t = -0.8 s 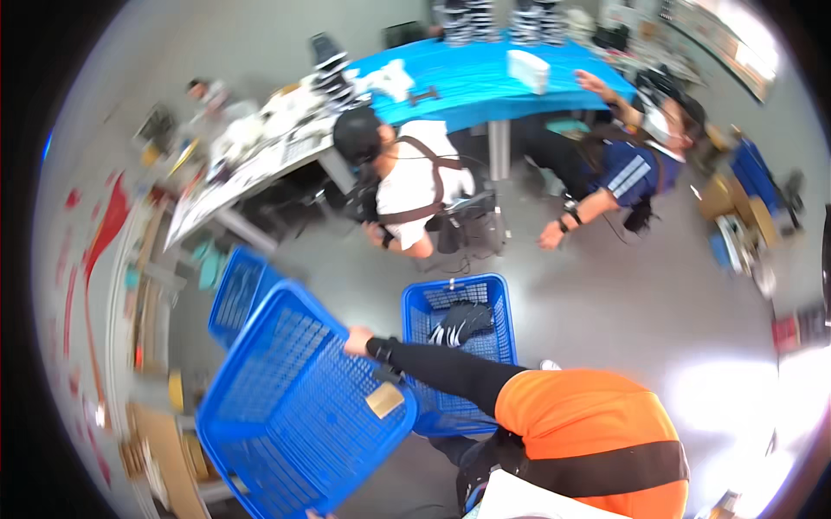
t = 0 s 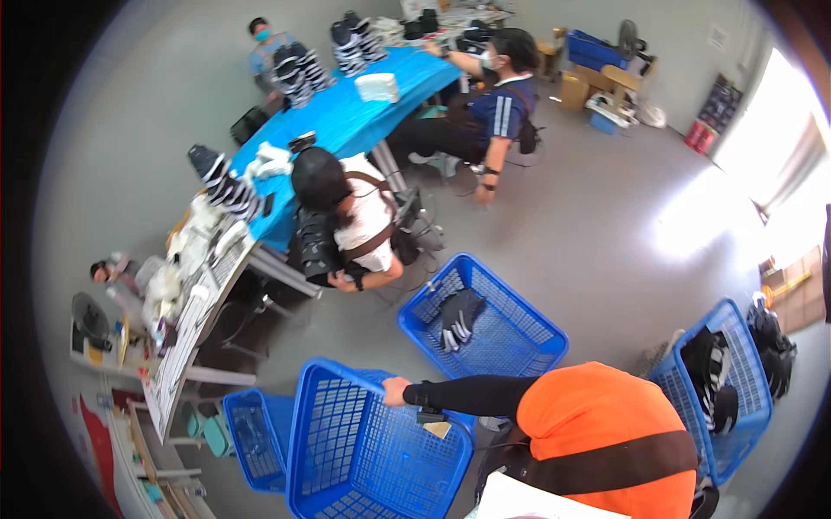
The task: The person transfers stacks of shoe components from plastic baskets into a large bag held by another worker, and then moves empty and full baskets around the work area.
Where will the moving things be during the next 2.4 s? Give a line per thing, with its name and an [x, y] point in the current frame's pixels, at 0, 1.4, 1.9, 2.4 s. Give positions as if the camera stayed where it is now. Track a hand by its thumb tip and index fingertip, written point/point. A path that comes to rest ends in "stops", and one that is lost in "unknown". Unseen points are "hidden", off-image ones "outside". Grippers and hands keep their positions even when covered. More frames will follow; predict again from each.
empty blue plastic basket with tan label: [377, 454] outside outside hidden
left hand: [385, 497]/[394, 492] outside [593, 466]/[592, 458] unknown
right hand: [388, 398]/[387, 391] [388, 473]/[385, 472] [377, 495]/[383, 494] [518, 482]/[514, 476]

